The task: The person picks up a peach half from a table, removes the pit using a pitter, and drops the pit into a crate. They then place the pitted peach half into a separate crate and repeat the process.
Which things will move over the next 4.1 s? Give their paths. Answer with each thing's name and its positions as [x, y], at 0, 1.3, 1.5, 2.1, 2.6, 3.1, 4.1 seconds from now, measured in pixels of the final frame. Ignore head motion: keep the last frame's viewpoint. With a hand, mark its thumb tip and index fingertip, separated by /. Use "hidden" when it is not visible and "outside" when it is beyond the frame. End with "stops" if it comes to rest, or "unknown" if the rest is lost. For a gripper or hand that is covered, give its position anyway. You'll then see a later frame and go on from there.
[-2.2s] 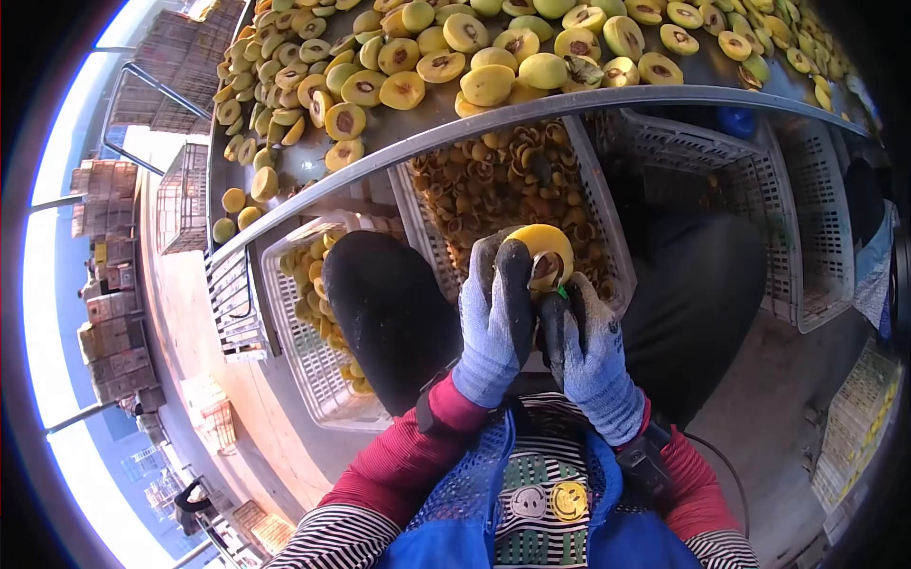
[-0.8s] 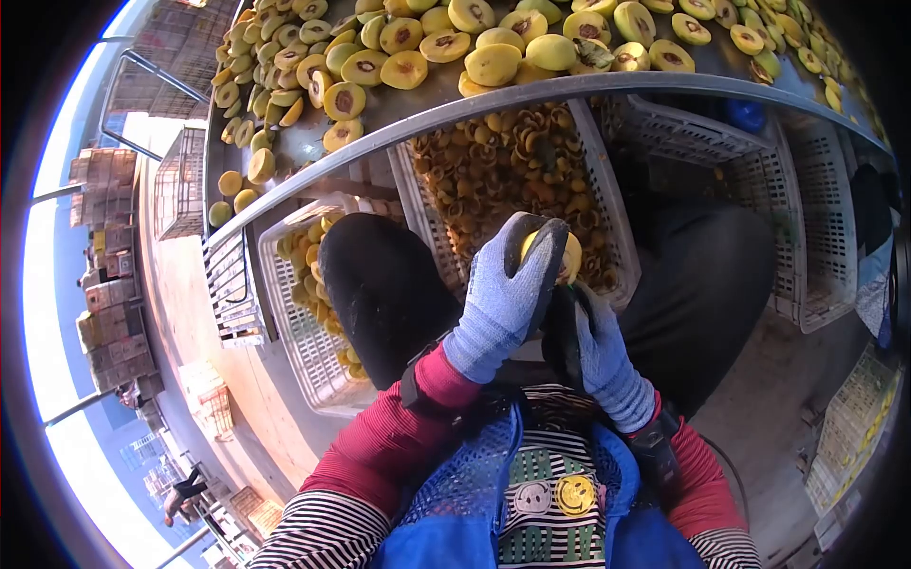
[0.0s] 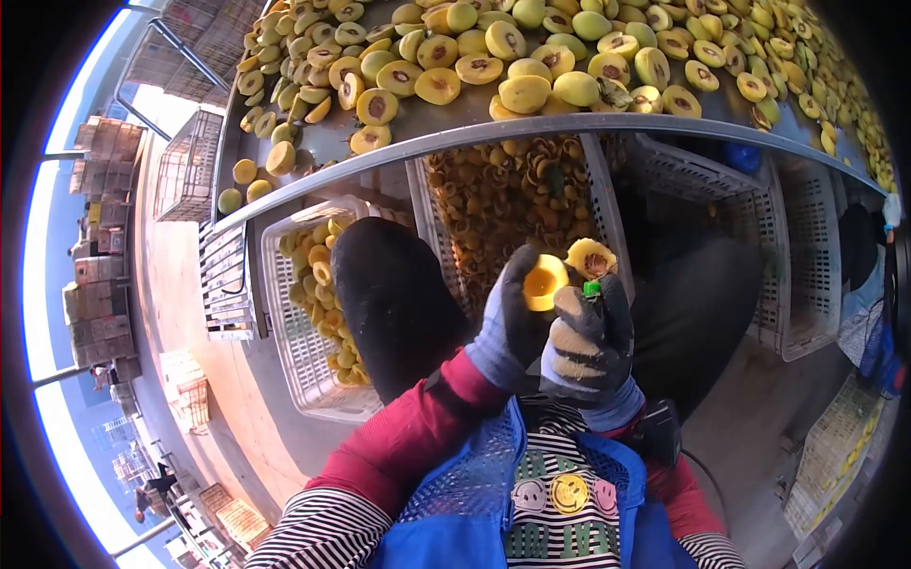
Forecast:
green-collared metal loop pitter: [592, 290] [504, 258] [512, 268] [512, 280] [526, 275] [548, 235] [550, 289]
yellow peach half: [376, 107] [488, 222] [493, 230] [514, 254] hidden hidden hidden
yellow peach half: [370, 141] [370, 141] [370, 141] [370, 141] [370, 141] [520, 219] [540, 262]
left hand: [511, 241]/[545, 251] [457, 198]/[484, 196] [470, 210]/[491, 200] [495, 225]/[518, 235] [384, 140]/[358, 131] [520, 175]/[527, 172] [529, 224]/[550, 229]
right hand: [602, 281]/[588, 327] [496, 279]/[500, 263] [501, 291]/[510, 261] [523, 287]/[507, 329] [542, 271]/[519, 307] [544, 253]/[540, 247] [533, 325]/[540, 291]

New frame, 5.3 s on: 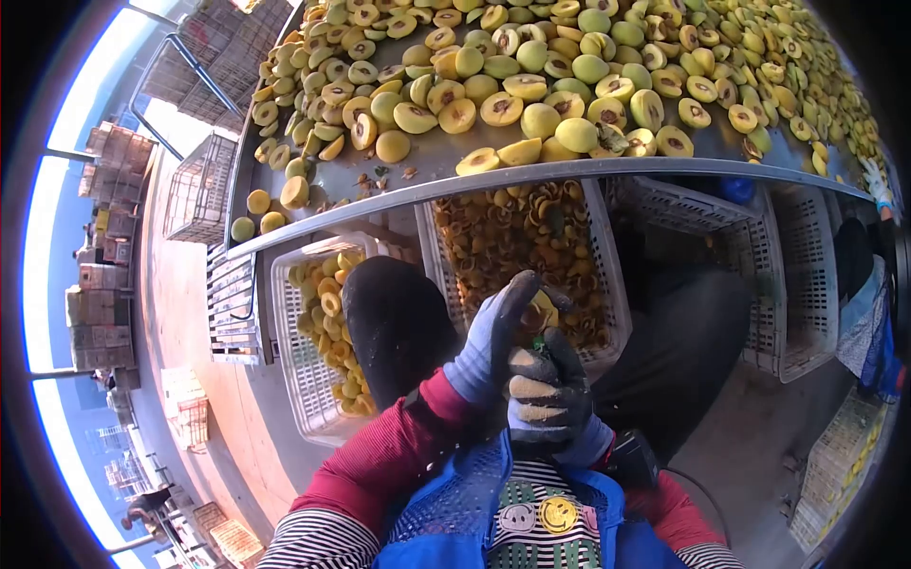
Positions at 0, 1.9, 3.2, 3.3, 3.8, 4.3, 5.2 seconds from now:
green-collared metal loop pitter: [538, 343] [577, 285] [599, 340] [582, 331] [542, 334] [582, 330] [620, 260]
yellow peach half: [478, 162] [571, 235] [538, 306] [535, 308] [557, 311] [318, 288] hidden
yellow peach half: [520, 152] [520, 152] [520, 152] [520, 152] [520, 152] [520, 152] [575, 278]
left hand: [538, 298]/[554, 290] [544, 231]/[548, 221] [518, 270]/[537, 276] [510, 271]/[528, 274] [527, 290]/[536, 277] [307, 275]/[307, 264] [568, 270]/[563, 227]
right hand: [554, 333]/[551, 373] [564, 300]/[576, 278] [615, 324]/[602, 384] [607, 319]/[590, 374] [551, 339]/[528, 378] [593, 329]/[565, 364] [599, 274]/[586, 272]

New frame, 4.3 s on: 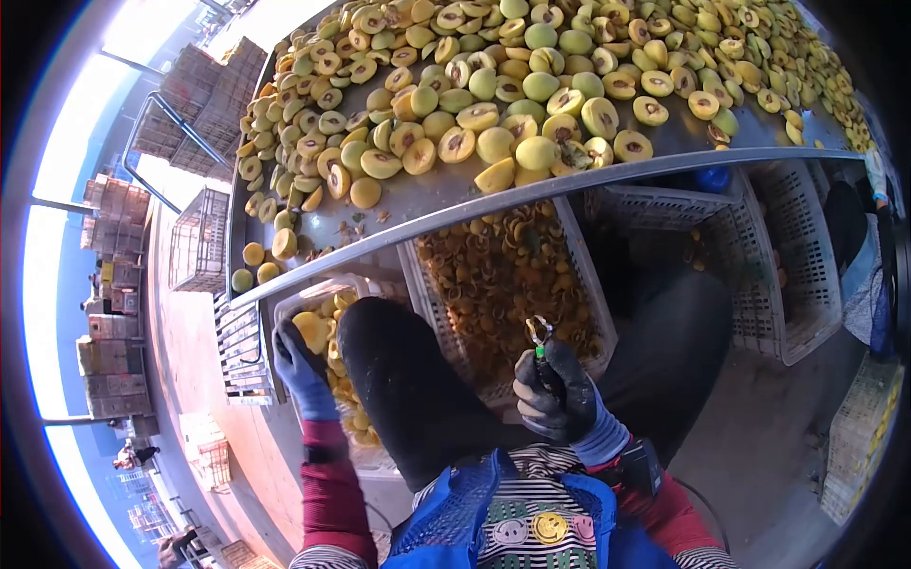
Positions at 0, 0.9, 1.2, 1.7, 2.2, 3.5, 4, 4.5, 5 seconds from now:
green-collared metal loop pitter: [541, 350] [572, 278] [541, 322] [524, 348] [526, 352] hidden [540, 356] [508, 364] [508, 322]
yellow peach half: [495, 176] [535, 294] [506, 309] [504, 324] [505, 328] [518, 336] [500, 349] hidden hidden
yellow peach half: [366, 192] [366, 192] [366, 192] [366, 192] [366, 192] [366, 192] [366, 192] [366, 192] [444, 244]
peach pit with yellow flesh: hidden [536, 297] [505, 311] [511, 334] hidden hidden [537, 333] [501, 341] [504, 294]
left hand: [299, 322]/[298, 311] [510, 298]/[512, 255] [489, 313]/[486, 289] [494, 321]/[501, 300] [500, 336]/[498, 304] [519, 321]/[528, 316] [476, 325]/[512, 328] [345, 223]/[324, 215] [433, 251]/[442, 216]
right hand: [553, 347]/[527, 383] [549, 295]/[542, 293] [535, 327]/[541, 324] [517, 381]/[525, 346] [520, 390]/[528, 356] [526, 360]/[502, 382] [568, 343]/[556, 386] [518, 357]/[496, 388] [514, 306]/[480, 343]

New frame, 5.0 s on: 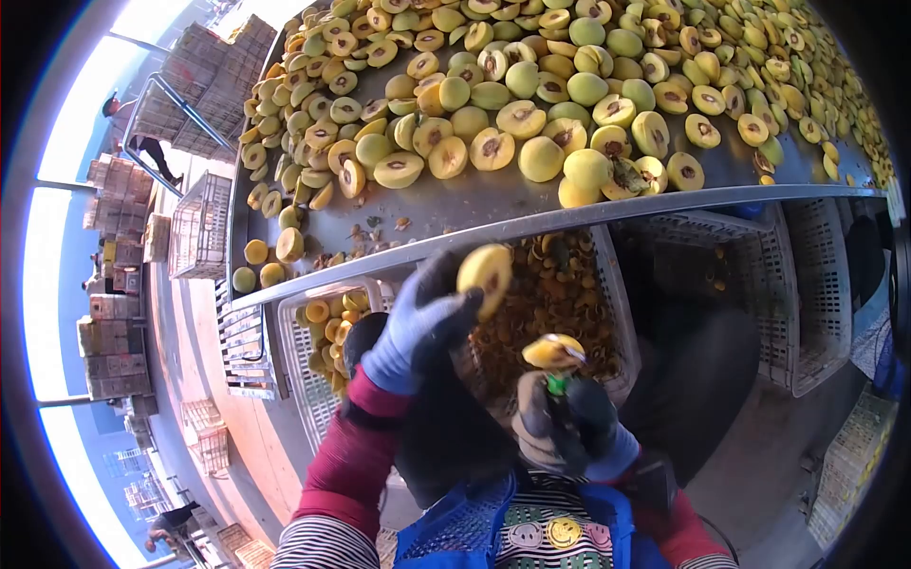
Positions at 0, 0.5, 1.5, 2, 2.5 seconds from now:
green-collared metal loop pitter: [557, 383] [526, 371] [535, 418] [536, 404] [567, 340]
yellow peach half: [484, 280] [508, 349] [539, 385] hidden hidden
yellow peach half: [399, 169] [399, 169] [399, 169] [399, 169] [460, 228]
left hand: [473, 293]/[481, 243] [481, 342]/[515, 322] [536, 375]/[547, 364] [323, 339]/[307, 329] [471, 231]/[456, 198]
right hand: [564, 365]/[525, 404] [522, 392]/[524, 363] [548, 415]/[513, 439] [553, 388]/[534, 431] [572, 343]/[539, 364]

